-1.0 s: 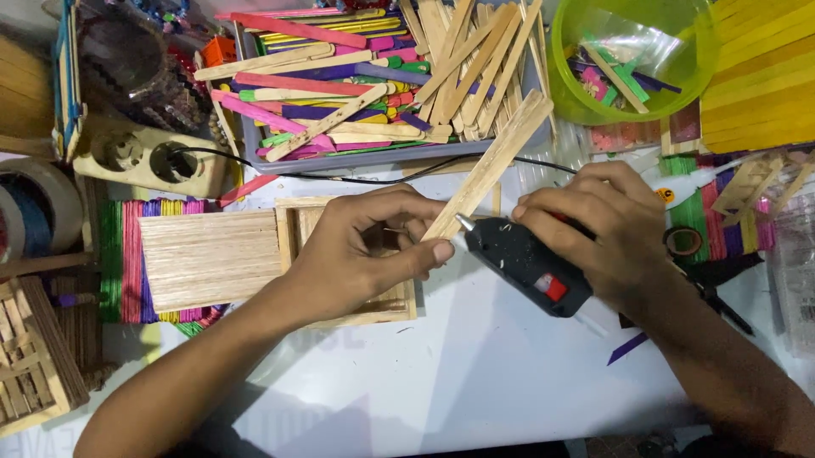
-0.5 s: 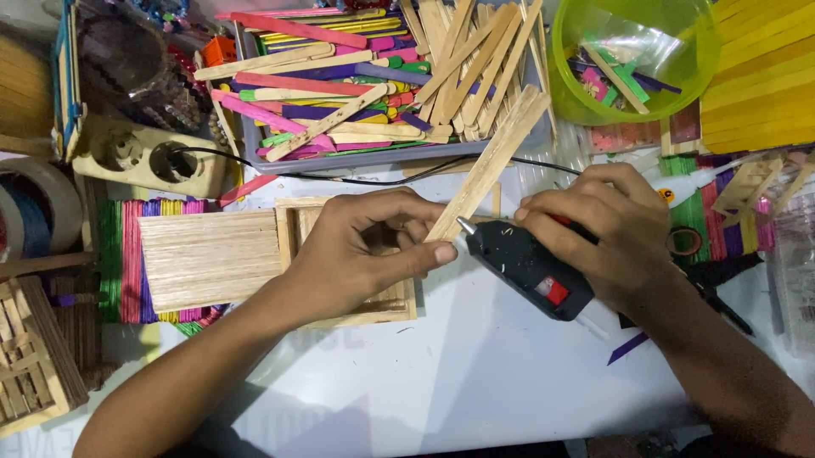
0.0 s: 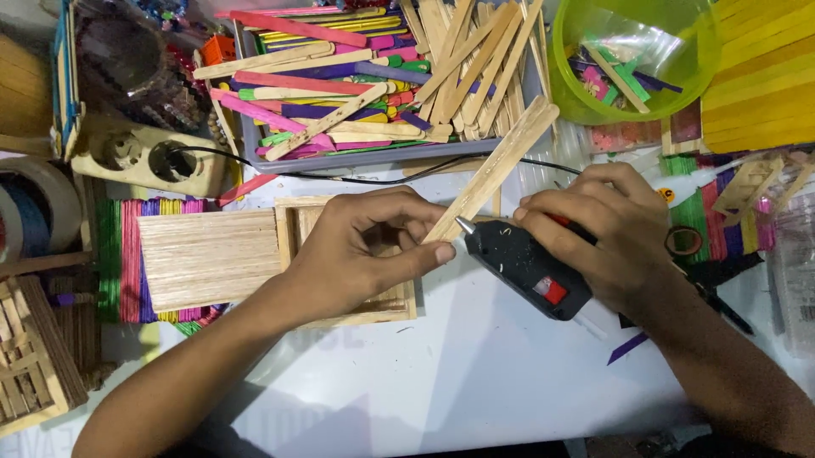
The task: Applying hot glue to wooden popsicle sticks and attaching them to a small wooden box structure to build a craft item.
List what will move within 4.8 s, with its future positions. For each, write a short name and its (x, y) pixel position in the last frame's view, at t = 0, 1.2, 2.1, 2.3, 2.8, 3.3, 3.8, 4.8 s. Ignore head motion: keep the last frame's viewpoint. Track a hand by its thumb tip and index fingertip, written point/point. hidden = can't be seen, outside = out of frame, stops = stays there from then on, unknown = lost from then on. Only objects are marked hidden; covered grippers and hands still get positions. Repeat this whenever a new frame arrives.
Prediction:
joined pair of wooden popsicle sticks: (492, 172) (495, 179) (495, 182) (495, 182) (491, 180) (493, 170) (499, 171) (491, 205)
black hot glue gun: (528, 265) (592, 207) (608, 204) (599, 209) (585, 217) (539, 258) (549, 253) (679, 177)
left hand: (450, 255)/(460, 223) (447, 252)/(460, 225) (446, 252)/(459, 228) (445, 249)/(458, 225) (443, 246)/(454, 225) (449, 260)/(463, 218) (451, 260)/(467, 215) (407, 223)/(423, 185)
right hand: (518, 233)/(519, 214) (570, 178)/(595, 157) (590, 174)/(605, 155) (583, 180)/(598, 152) (572, 189)/(586, 165) (535, 214)/(528, 204) (528, 212)/(545, 201) (581, 182)/(592, 211)

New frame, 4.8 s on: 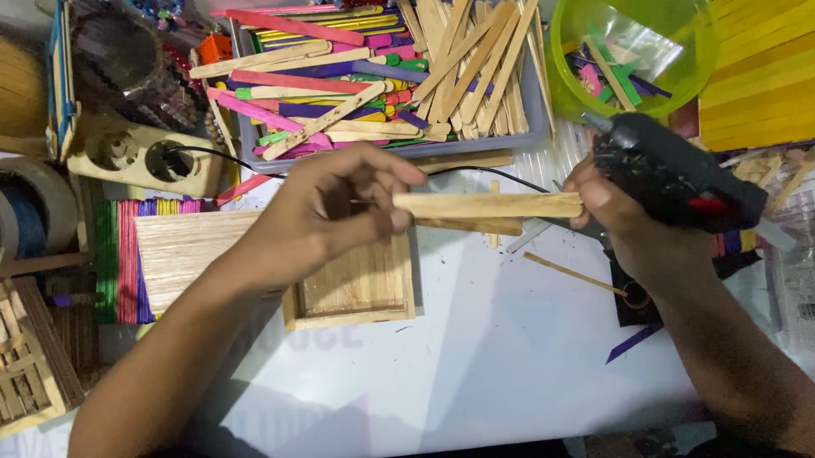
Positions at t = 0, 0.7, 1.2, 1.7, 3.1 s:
joined pair of wooden popsicle sticks: (488, 205) (470, 193) (483, 260) (493, 302) (486, 202)
black hot glue gun: (675, 176) (649, 183) (700, 163) (713, 162) (796, 185)
left hand: (404, 223)/(419, 185) (390, 187)/(391, 165) (385, 248)/(391, 253) (393, 293)/(390, 285) (440, 211)/(423, 209)
right hand: (577, 181)/(589, 210) (572, 191)/(565, 215) (610, 174)/(597, 169) (615, 172)/(607, 170) (741, 190)/(685, 156)

